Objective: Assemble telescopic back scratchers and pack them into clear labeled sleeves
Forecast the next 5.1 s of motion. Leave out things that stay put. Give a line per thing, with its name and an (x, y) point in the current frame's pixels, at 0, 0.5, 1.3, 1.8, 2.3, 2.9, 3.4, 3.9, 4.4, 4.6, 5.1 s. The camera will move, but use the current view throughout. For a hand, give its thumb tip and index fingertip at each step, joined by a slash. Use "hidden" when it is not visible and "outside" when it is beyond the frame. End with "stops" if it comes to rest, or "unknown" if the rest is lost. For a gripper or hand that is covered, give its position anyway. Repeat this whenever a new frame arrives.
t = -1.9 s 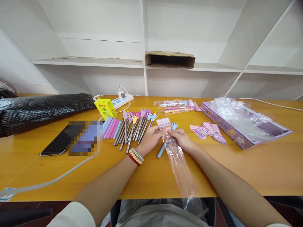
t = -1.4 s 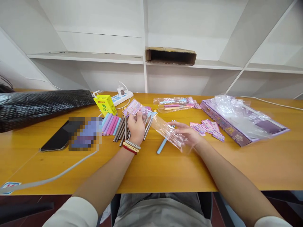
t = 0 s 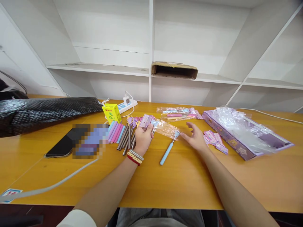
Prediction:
clear plastic sleeve: (163, 129) (177, 153) (164, 186) (162, 185) (161, 181) (167, 175) (173, 181) (174, 176) (174, 151) (174, 139) (232, 98)
pink label card: (147, 121) (158, 124) (172, 141) (173, 141) (186, 128) (206, 131) hidden hidden hidden hidden hidden
left hand: (153, 124)/(153, 128) (161, 128)/(160, 134) (173, 144)/(171, 148) (173, 143)/(167, 149) (172, 142)/(164, 149) (167, 136)/(165, 131) (171, 140)/(171, 140) (169, 137)/(169, 138) (161, 128)/(160, 128) (164, 132)/(163, 131) (170, 145)/(171, 144)
right hand: (182, 134)/(186, 124) (177, 145)/(175, 145) (178, 136)/(181, 132) (176, 138)/(175, 139) (190, 127)/(189, 129) (201, 127)/(201, 126) (173, 141)/(174, 142) (174, 141)/(173, 142) (176, 146)/(177, 147) (178, 138)/(178, 137) (227, 111)/(228, 109)

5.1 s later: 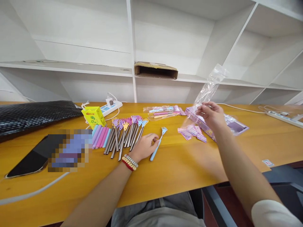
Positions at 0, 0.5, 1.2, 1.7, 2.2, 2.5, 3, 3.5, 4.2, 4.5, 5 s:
clear plastic sleeve: (205, 96) (214, 118) hidden hidden hidden hidden hidden hidden hidden hidden hidden
telescopic metal back scratcher with blue claw: (160, 140) (160, 140) (160, 140) (160, 140) (161, 140) (164, 130) (165, 132) (221, 117) (191, 116) (197, 120) (167, 129)
light blue handle grip: (155, 151) (155, 151) (155, 151) (155, 151) (155, 151) (155, 138) (155, 136) (142, 127) (131, 121) (136, 126) (157, 134)
left hand: (158, 141)/(159, 141) (157, 141)/(158, 141) (158, 141)/(158, 141) (157, 141)/(157, 142) (161, 148)/(156, 146) (157, 139)/(157, 136) (155, 137)/(155, 135) (143, 128)/(145, 125) (130, 123)/(133, 119) (134, 126)/(138, 123) (154, 134)/(155, 130)
right hand: (202, 107)/(203, 105) (220, 118)/(219, 115) unknown

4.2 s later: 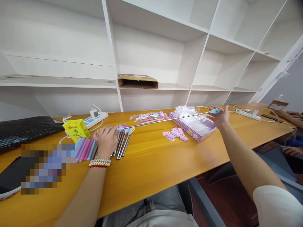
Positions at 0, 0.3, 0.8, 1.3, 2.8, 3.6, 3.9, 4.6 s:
telescopic metal back scratcher with blue claw: (168, 120) (174, 123) (150, 134) (150, 134) (158, 129) (166, 130) (167, 130) (169, 129)
light blue handle grip: (115, 130) (120, 134) (139, 139) (140, 141) (141, 142) (146, 148) (147, 151) (148, 147)
left hand: (116, 133)/(119, 128) (120, 135)/(124, 132) (139, 140)/(141, 137) (142, 142)/(142, 138) (145, 142)/(144, 143) (157, 151)/(151, 146) (157, 150)/(152, 150) (158, 151)/(154, 146)
right hand: (227, 106)/(214, 108) (226, 110)/(218, 112) (157, 125)/(158, 127) (151, 134)/(151, 134) (166, 121)/(164, 124) (152, 131)/(160, 138) (151, 135)/(160, 138) (155, 132)/(163, 136)

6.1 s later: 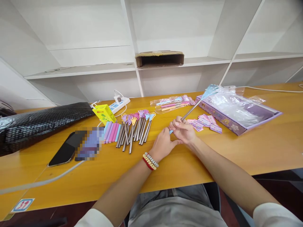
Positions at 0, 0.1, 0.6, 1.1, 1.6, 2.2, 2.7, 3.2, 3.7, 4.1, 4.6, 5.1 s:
telescopic metal back scratcher with blue claw: (193, 108) (197, 113) (201, 116) (204, 115) (191, 118) (184, 122) (188, 118) (181, 119) (179, 119) (169, 124) (180, 121) (184, 119)
light blue handle grip: (168, 135) (169, 136) (168, 137) (169, 137) (158, 129) hidden hidden hidden (157, 135) (158, 134) (158, 132) (159, 131)
left hand: (181, 140)/(172, 133) (181, 140)/(172, 133) (180, 139)/(169, 137) (184, 139)/(169, 140) (162, 128)/(161, 124) (170, 130)/(168, 129) (169, 135)/(169, 134) (161, 128)/(160, 127) (156, 122)/(155, 131) (160, 125)/(155, 136) (167, 128)/(169, 132) (162, 131)/(161, 130)
right hand: (176, 124)/(182, 126) (176, 125)/(184, 128) (176, 123)/(186, 128) (199, 109)/(204, 117) (194, 107)/(190, 115) (185, 111)/(182, 117) (199, 105)/(189, 108) (223, 109)/(207, 106) (217, 103)/(205, 105) (185, 113)/(182, 112) (174, 124)/(173, 122) (185, 113)/(183, 116)

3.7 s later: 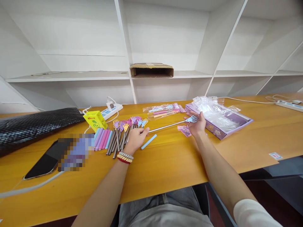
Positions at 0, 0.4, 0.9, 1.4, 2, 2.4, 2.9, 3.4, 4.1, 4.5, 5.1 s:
telescopic metal back scratcher with blue claw: (169, 125) (161, 130) (171, 127) (174, 126) (176, 122) (177, 122) (178, 129) (175, 131) stops
light blue handle grip: (149, 141) (150, 140) (151, 138) (151, 137) (151, 132) (152, 133) (142, 127) (106, 126) (103, 131) (101, 133) (96, 139)
left hand: (149, 129)/(147, 137) (152, 131)/(147, 142) (158, 134)/(160, 138) (154, 137)/(153, 136) (150, 133)/(153, 128) (154, 134)/(156, 129) (143, 127)/(142, 122) (110, 127)/(107, 125) (97, 131)/(95, 138) (106, 132)/(99, 137) (106, 147)/(97, 130)
right hand: (202, 112)/(192, 113) (175, 120)/(172, 119) (165, 130)/(164, 129) (175, 121)/(173, 123) (173, 121)/(173, 119) (177, 117)/(177, 120) (175, 119)/(174, 121) (173, 123)/(168, 124) (171, 124)/(167, 126) stops

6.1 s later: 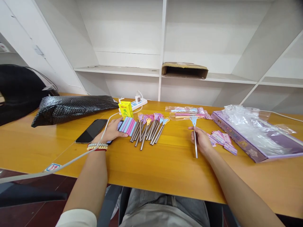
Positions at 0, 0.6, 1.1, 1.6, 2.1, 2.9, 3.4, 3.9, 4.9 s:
telescopic metal back scratcher with blue claw: (195, 136) (173, 132) (150, 126) (148, 140) (148, 140) (147, 128) (144, 122) (143, 124) (143, 124)
left hand: (128, 134)/(123, 118) (128, 134)/(125, 119) (123, 122)/(123, 116) (110, 111)/(117, 114) unknown
right hand: (194, 128)/(189, 128) (172, 124)/(172, 125) (149, 121)/(153, 113) (186, 122)/(188, 119) (194, 129)/(194, 126) (194, 130)/(193, 129) (194, 130)/(193, 129) (192, 126)/(189, 122) (191, 117)/(189, 116)

